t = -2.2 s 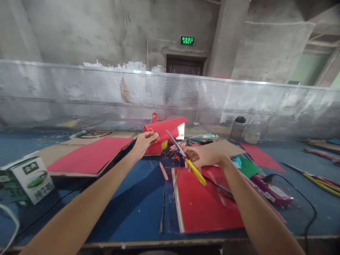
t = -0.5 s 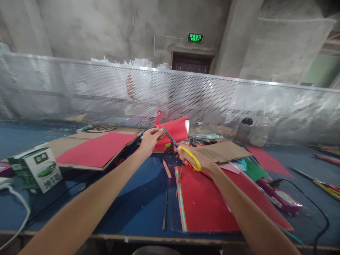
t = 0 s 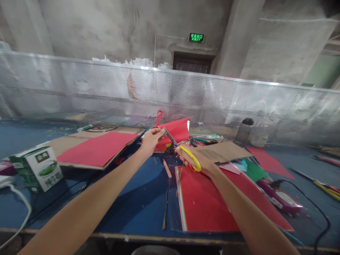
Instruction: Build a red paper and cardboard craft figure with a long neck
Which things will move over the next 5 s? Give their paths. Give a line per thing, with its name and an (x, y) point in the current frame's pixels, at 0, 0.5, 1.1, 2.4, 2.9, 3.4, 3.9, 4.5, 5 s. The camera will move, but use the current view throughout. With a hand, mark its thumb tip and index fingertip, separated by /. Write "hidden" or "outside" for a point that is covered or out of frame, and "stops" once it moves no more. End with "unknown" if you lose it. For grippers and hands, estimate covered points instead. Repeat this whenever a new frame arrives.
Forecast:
scissors with yellow and red handles: (181, 149) (181, 148) (182, 148) (180, 148) (180, 148) (183, 148) (182, 148) (183, 148) (187, 150)
red paper sheet with notched edge: (174, 131) (174, 131) (175, 132) (175, 132) (175, 133) (176, 132) (176, 132) (176, 132) (179, 137)
left hand: (167, 130)/(165, 132) (167, 130)/(163, 132) (169, 130)/(164, 134) (169, 131)/(165, 134) (169, 131)/(164, 134) (169, 131)/(163, 130) (170, 132)/(164, 128) (170, 132)/(164, 129) (171, 143)/(169, 137)

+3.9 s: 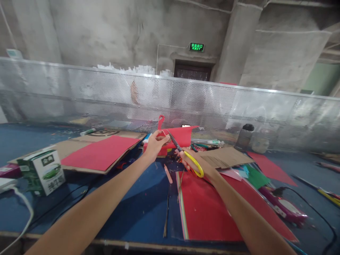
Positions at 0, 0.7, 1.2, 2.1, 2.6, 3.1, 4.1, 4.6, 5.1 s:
scissors with yellow and red handles: (184, 153) (184, 153) (189, 155) (197, 159) (199, 158) (200, 158) (196, 158) stops
red paper sheet with notched edge: (177, 137) (177, 137) (180, 142) (179, 146) stops
left hand: (171, 137)/(165, 133) (172, 137)/(166, 134) (172, 148)/(170, 141) (172, 152)/(169, 150) (173, 153)/(169, 152) (173, 152)/(170, 149) (173, 153)/(169, 147) stops

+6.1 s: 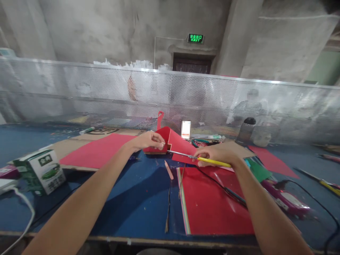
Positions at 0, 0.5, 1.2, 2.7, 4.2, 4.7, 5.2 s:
scissors with yellow and red handles: (198, 158) (192, 179) stops
red paper sheet with notched edge: (178, 145) (178, 156) (179, 153) (176, 147) (142, 114) (137, 124) (126, 133)
left hand: (164, 147)/(164, 145) (161, 143)/(159, 142) (167, 139)/(166, 138) (169, 141)/(166, 140) (150, 142)/(150, 143) (141, 148)/(140, 147) unknown
right hand: (198, 165)/(194, 162) (200, 186)/(189, 176) (192, 150)/(190, 146) (194, 143)/(189, 139) (196, 138)/(194, 134) (193, 140)/(191, 137) (191, 143)/(188, 140)

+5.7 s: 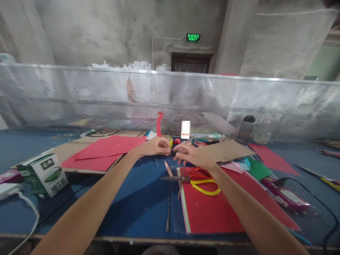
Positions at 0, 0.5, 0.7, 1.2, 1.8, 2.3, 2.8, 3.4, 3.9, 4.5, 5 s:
small red paper piece: hidden (178, 149) (178, 148) (177, 149) hidden hidden (179, 148) (180, 145) (179, 146) (169, 154) (155, 168)
left hand: (172, 151)/(168, 150) (175, 154)/(177, 155) (177, 153)/(177, 150) (178, 153)/(176, 152) (178, 165)/(180, 166) (178, 166)/(180, 167) (178, 147)/(176, 147) (179, 148)/(179, 145) (179, 150)/(180, 147) (167, 156)/(167, 157) (154, 169)/(152, 166)
right hand: (176, 153)/(174, 152) (178, 153)/(177, 149) (178, 153)/(178, 148) (179, 152)/(178, 150) (185, 150)/(183, 150) (186, 150)/(182, 149) (180, 149)/(179, 147) (180, 148)/(181, 146) (180, 148)/(181, 147) (178, 153)/(177, 153) (180, 154)/(179, 152)

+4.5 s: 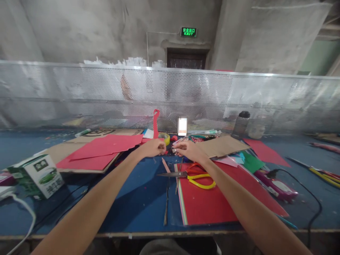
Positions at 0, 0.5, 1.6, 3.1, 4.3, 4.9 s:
blue hot glue gun: (183, 156) (183, 156) (183, 156) (184, 153) (182, 135) (183, 126)
small red paper piece: (166, 152) (152, 165) stops
left hand: (164, 153)/(164, 154) (151, 167)/(149, 164) (160, 152)/(159, 152) (156, 157)/(156, 156) (157, 155)/(154, 155) (160, 153)/(160, 152)
right hand: (175, 151)/(173, 150) (176, 151)/(176, 149) (182, 153)/(184, 147) (189, 153)/(188, 150) (184, 138)/(186, 135) (188, 133)/(190, 130)

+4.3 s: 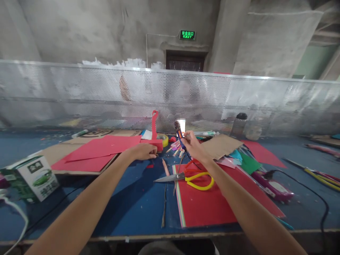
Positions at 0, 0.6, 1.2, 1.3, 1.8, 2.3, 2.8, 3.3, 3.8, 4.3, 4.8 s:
blue hot glue gun: (180, 136) (182, 127) (188, 125) (191, 125) (186, 136) (183, 137) stops
left hand: (155, 157)/(153, 156) (158, 154)/(158, 153) (161, 156)/(162, 156) (161, 157)/(162, 157) (165, 145)/(165, 143) (169, 145)/(167, 141) stops
right hand: (183, 139)/(184, 137) (187, 135)/(189, 131) (193, 132)/(192, 126) (195, 132)/(196, 125) (185, 139)/(194, 147) (183, 138)/(189, 146) (182, 136)/(189, 146) (183, 139)/(188, 146) (182, 140)/(184, 145) stops

